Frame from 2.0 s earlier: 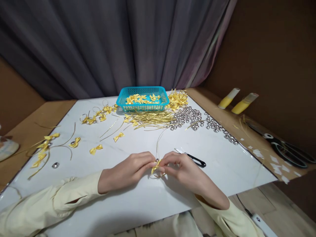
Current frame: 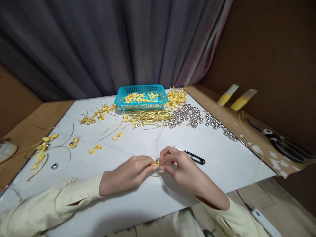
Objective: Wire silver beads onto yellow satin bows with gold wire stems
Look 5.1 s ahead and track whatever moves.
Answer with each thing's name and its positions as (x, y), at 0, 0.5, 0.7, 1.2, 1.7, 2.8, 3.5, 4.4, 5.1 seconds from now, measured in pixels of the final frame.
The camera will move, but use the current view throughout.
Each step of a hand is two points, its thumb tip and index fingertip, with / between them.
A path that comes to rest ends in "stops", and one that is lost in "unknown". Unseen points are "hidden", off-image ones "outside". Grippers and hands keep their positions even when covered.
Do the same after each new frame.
yellow satin bow with silver bead and gold wire: (156, 165) (155, 166) (155, 166) (156, 167) (156, 168) (149, 148) (148, 145) (151, 151) (152, 149)
left hand: (156, 166)/(154, 174) (156, 170)/(156, 173) (157, 168)/(155, 174) (156, 169)/(152, 178) (154, 171)/(151, 180) (148, 152)/(148, 159) (147, 145)/(149, 155) (149, 150)/(154, 160) (149, 150)/(153, 160)
right hand: (164, 167)/(159, 172) (165, 168)/(159, 173) (165, 167)/(159, 172) (164, 161)/(161, 165) (158, 138)/(154, 149) (163, 167)/(159, 176) (160, 169)/(157, 172) (165, 159)/(166, 171) (167, 160)/(166, 175)

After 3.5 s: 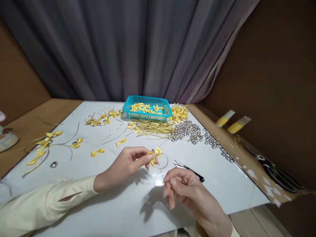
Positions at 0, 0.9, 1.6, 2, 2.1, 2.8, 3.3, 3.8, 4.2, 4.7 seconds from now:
yellow satin bow with silver bead and gold wire: (155, 155) (158, 161) (160, 160) (161, 161) (161, 162) stops
left hand: (155, 155)/(155, 165) (157, 160)/(160, 170) (158, 160)/(160, 170) (159, 161)/(160, 172) (159, 162)/(161, 173) (160, 165)/(159, 176) (160, 165)/(159, 174) stops
right hand: (169, 179)/(166, 182) (173, 171)/(172, 183) (175, 171)/(173, 186) (173, 174)/(172, 191) (174, 175)/(173, 191) (173, 174)/(172, 190) (174, 179)/(170, 194) (175, 181)/(171, 195) (174, 179)/(171, 195) (173, 177)/(168, 189)

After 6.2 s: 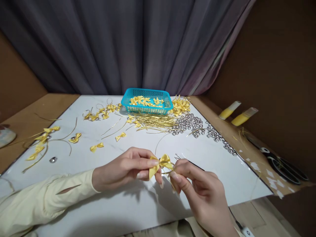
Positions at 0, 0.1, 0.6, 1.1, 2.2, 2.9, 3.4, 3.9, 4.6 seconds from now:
yellow satin bow with silver bead and gold wire: (160, 163) (160, 163) (160, 163) (161, 164) (161, 170) (162, 173) stops
left hand: (159, 162)/(157, 172) (158, 162)/(157, 171) (158, 161)/(157, 171) (159, 162)/(158, 172) (159, 169)/(153, 180) (162, 172)/(159, 185) stops
right hand: (175, 172)/(176, 189) (177, 172)/(178, 190) (176, 174)/(176, 189) (176, 174)/(177, 190) (178, 180)/(182, 194) (180, 180)/(178, 196) (180, 181)/(181, 199) (184, 180)/(182, 196) (187, 181)/(188, 200)

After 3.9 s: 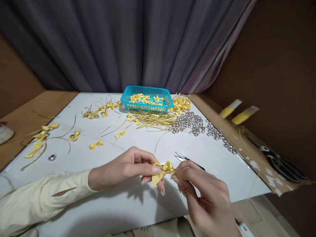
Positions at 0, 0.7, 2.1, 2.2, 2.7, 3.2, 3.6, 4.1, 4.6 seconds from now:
left hand: (163, 169)/(158, 181) (163, 170)/(158, 182) (164, 172)/(161, 185) (164, 172)/(161, 185) (165, 171)/(162, 184) (164, 173)/(161, 185) (165, 176)/(163, 189) (161, 171)/(160, 182) (160, 168)/(157, 178)
right hand: (185, 178)/(182, 195) (187, 179)/(189, 199) (186, 183)/(184, 200) (186, 184)/(186, 201) (184, 181)/(189, 199) (176, 177)/(171, 195) (172, 177)/(172, 197) (172, 177)/(169, 188) (178, 168)/(176, 168)

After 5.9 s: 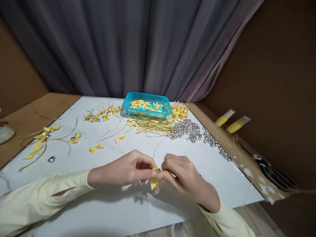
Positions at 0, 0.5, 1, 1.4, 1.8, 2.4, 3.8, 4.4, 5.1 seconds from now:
yellow satin bow with silver bead and gold wire: (157, 175) (157, 174) (159, 169) (159, 167) (159, 168) (159, 174) (160, 175) stops
left hand: (163, 176)/(157, 187) (160, 173)/(157, 185) (160, 169)/(157, 178) (160, 166)/(156, 176) (161, 167)/(157, 177) (160, 173)/(156, 181) (161, 174)/(157, 184) stops
right hand: (159, 170)/(170, 181) (162, 163)/(174, 181) (175, 154)/(182, 173) (177, 151)/(179, 173) (177, 153)/(183, 176) (190, 149)/(195, 174) (165, 167)/(166, 181) (168, 166)/(167, 179) (168, 166)/(167, 181)

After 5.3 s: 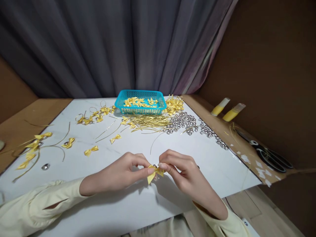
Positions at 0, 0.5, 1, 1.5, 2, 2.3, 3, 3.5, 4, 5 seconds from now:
yellow satin bow with silver bead and gold wire: (156, 171) (153, 163) (153, 161) (151, 156) (152, 155) (151, 154) (149, 150) (147, 148) (149, 148) (149, 151)
left hand: (155, 170)/(152, 182) (152, 161)/(152, 171) (151, 159)/(151, 171) (149, 156)/(150, 168) (151, 153)/(149, 167) (150, 153)/(149, 167) (148, 150)/(154, 157) (145, 148)/(149, 159) (146, 149)/(144, 163) (146, 152)/(148, 169)
right hand: (161, 162)/(159, 175) (183, 156)/(176, 169) (171, 167)/(164, 169) (157, 164)/(152, 169) (158, 163)/(152, 171) (159, 164)/(154, 173) (156, 164)/(148, 167) (155, 163)/(147, 165) (157, 165)/(149, 158) (155, 166)/(148, 169)

